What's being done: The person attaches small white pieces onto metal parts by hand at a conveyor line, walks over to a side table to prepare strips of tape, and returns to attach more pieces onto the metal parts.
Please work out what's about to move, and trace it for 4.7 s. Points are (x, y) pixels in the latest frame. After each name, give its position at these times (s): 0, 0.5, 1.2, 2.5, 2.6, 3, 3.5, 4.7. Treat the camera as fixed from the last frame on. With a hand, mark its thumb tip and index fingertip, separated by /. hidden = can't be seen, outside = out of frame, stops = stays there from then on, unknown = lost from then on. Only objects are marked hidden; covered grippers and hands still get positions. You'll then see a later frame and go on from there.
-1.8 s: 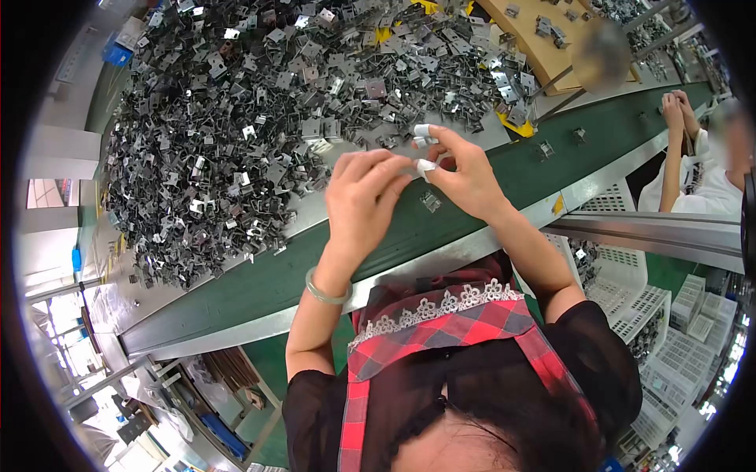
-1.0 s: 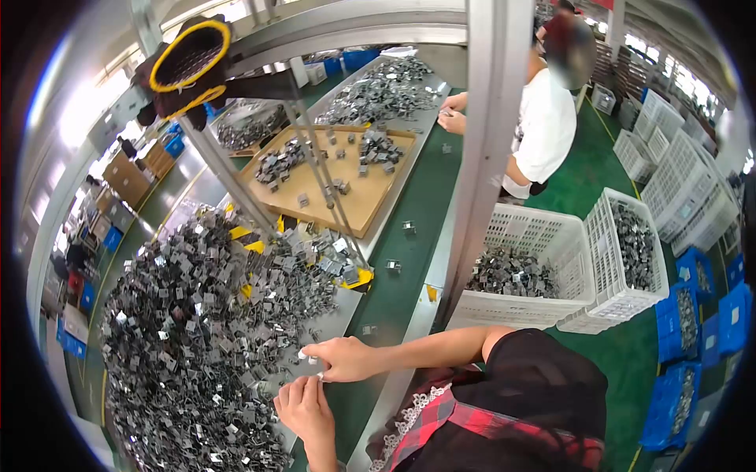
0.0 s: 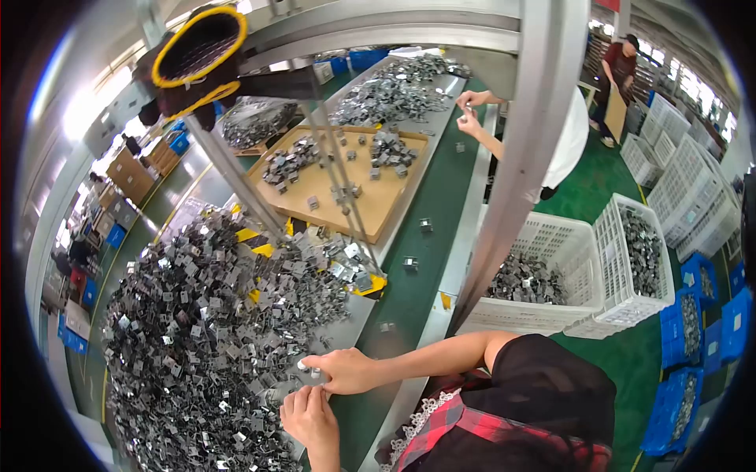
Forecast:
metal bracket: hidden hidden hidden (277, 385) (281, 385) (285, 391) (285, 378) (310, 394)
left hand: (321, 394)/(317, 392) (304, 394)/(301, 391) (305, 387)/(302, 381) (268, 399)/(272, 387) (272, 398)/(276, 386) (274, 399)/(277, 385) (291, 400)/(299, 398) (324, 406)/(318, 395)
right hand: (320, 385)/(304, 364) (319, 399)/(298, 376) (313, 388)/(293, 363) (296, 389)/(289, 378) (289, 397)/(286, 391) (276, 381)/(281, 387) (285, 388)/(292, 389) (324, 403)/(305, 388)

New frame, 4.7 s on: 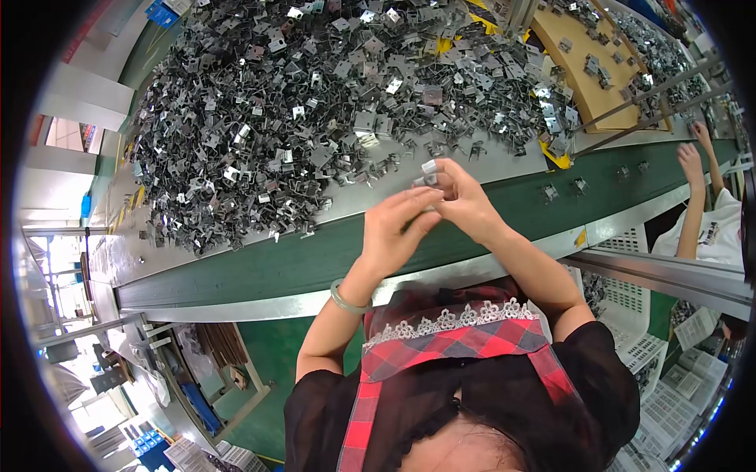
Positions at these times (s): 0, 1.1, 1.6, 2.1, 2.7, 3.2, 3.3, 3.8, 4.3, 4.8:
metal bracket: (425, 183) (406, 178) (409, 193) (438, 169) (456, 161) (454, 163) (455, 160) (458, 154) (426, 214) (416, 226)
left hand: (431, 211)/(437, 194) (399, 181)/(397, 166) (397, 190)/(397, 173) (384, 124)/(369, 110) (372, 121)/(379, 93) (339, 125)/(340, 111) (333, 117)/(332, 109) (339, 96)/(333, 83) (416, 216)/(420, 190) (404, 223)/(407, 200)
right hand: (424, 204)/(421, 172) (415, 193)/(413, 169) (423, 194)/(413, 183) (439, 173)/(435, 158) (454, 166)/(451, 151) (454, 168)/(451, 153) (454, 168)/(451, 154) (455, 157)/(451, 143) (431, 217)/(428, 196) (423, 224)/(418, 204)

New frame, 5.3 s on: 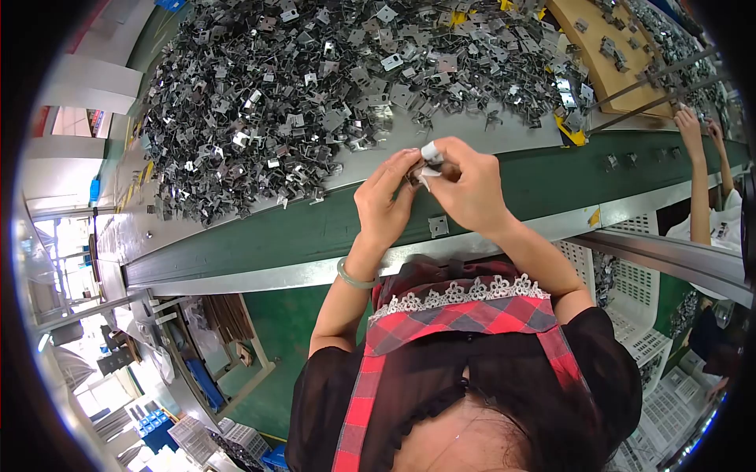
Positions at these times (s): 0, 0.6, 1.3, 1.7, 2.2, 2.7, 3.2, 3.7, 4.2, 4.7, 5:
metal bracket: (422, 171) (455, 175) (526, 166) (569, 162) stops
metal bracket: hidden hidden (393, 168) (404, 180) (412, 187) (436, 168) (423, 177) (411, 188) (424, 194) hidden hidden
metal plate with hole: (438, 225) (438, 225) (400, 148) (385, 148) (385, 148) (394, 151) (414, 181) (407, 190) (423, 195) hidden hidden
left hand: (413, 180)/(414, 153) (391, 164)/(394, 144) (374, 158)/(383, 158) (383, 169)/(395, 168) (406, 187)/(402, 175) (398, 165)/(386, 145) (410, 185)/(413, 158) (411, 190)/(408, 167) (374, 172)/(370, 150) (408, 162)/(410, 164) (390, 170)/(396, 168)
right hand: (429, 172)/(429, 156) (466, 187)/(455, 169) (411, 191)/(412, 137) (413, 190)/(410, 169) (426, 193)/(415, 178) (436, 172)/(431, 159) (425, 182)/(424, 165) (413, 189)/(420, 171) (434, 197)/(425, 183) (411, 185)/(417, 155) (415, 181)/(411, 163)

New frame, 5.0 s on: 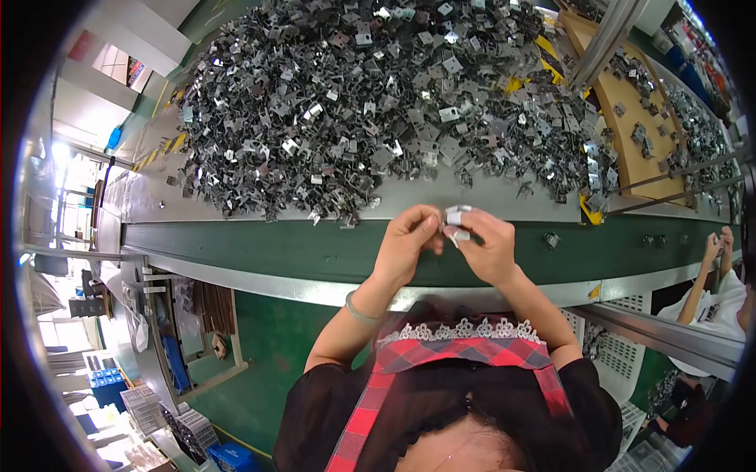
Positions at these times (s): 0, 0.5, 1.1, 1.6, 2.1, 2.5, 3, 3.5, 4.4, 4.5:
metal bracket: (446, 223) (459, 224) (477, 202) (465, 232) (464, 245) (477, 221) hidden hidden hidden hidden
metal bracket: hidden hidden hidden hidden hidden hidden (458, 216) (455, 228) (484, 206) (483, 203)
left hand: (431, 218)/(437, 217) (443, 212)/(441, 203) (417, 180)/(421, 158) (445, 228)/(455, 206) (446, 248)/(460, 231) (422, 184)/(421, 173) (440, 208)/(452, 200) (443, 223)/(447, 215) (444, 171)/(443, 148) (455, 188)/(454, 166)
right hand: (451, 233)/(453, 216) (456, 226)/(450, 210) (472, 202)/(472, 186) (462, 224)/(466, 211) (456, 248)/(455, 237) (471, 243)/(464, 221) (463, 229)/(467, 212) (467, 232)/(463, 223) (481, 213)/(482, 196) (478, 213)/(479, 193)

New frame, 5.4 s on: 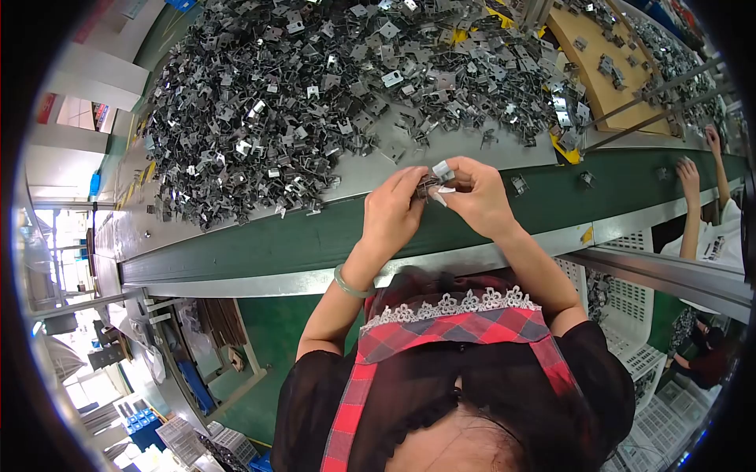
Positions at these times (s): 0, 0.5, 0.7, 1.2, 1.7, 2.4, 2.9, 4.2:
left hand: (418, 197)/(423, 169) (423, 194)/(427, 167) (421, 194)/(425, 169) (417, 203)/(424, 179) (363, 155)/(361, 143) (395, 184)/(403, 177) (409, 187)/(408, 174) (411, 198)/(414, 173)
right hand: (435, 191)/(434, 173) (434, 192)/(433, 175) (433, 189)/(434, 174) (436, 185)/(433, 163) (441, 204)/(422, 180) (414, 201)/(418, 192) (431, 193)/(424, 173) (429, 189)/(434, 175)

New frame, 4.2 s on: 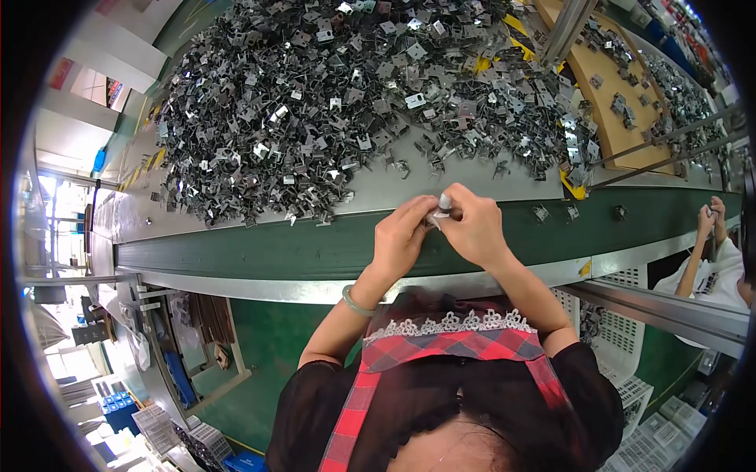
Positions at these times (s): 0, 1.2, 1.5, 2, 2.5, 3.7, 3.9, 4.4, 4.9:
metal bracket: (438, 215) hidden hidden hidden hidden hidden hidden hidden (506, 220)
metal bracket: hidden (435, 211) (439, 207) (482, 203) (469, 190) (470, 188) (458, 190) (448, 218) (441, 217)
left hand: (423, 221)/(430, 198) (426, 203)/(428, 201) (420, 211)/(420, 198) (408, 142)/(414, 130) (413, 138)/(425, 120) (413, 134)/(423, 125) (446, 196)/(453, 175) (435, 220)/(446, 198) (421, 220)/(438, 201)
right hand: (442, 214)/(448, 201) (439, 220)/(438, 205) (445, 216)/(448, 201) (475, 208)/(473, 198) (468, 198)/(465, 182) (466, 194)/(465, 178) (460, 196)/(460, 177) (450, 218)/(450, 206) (437, 221)/(437, 207)

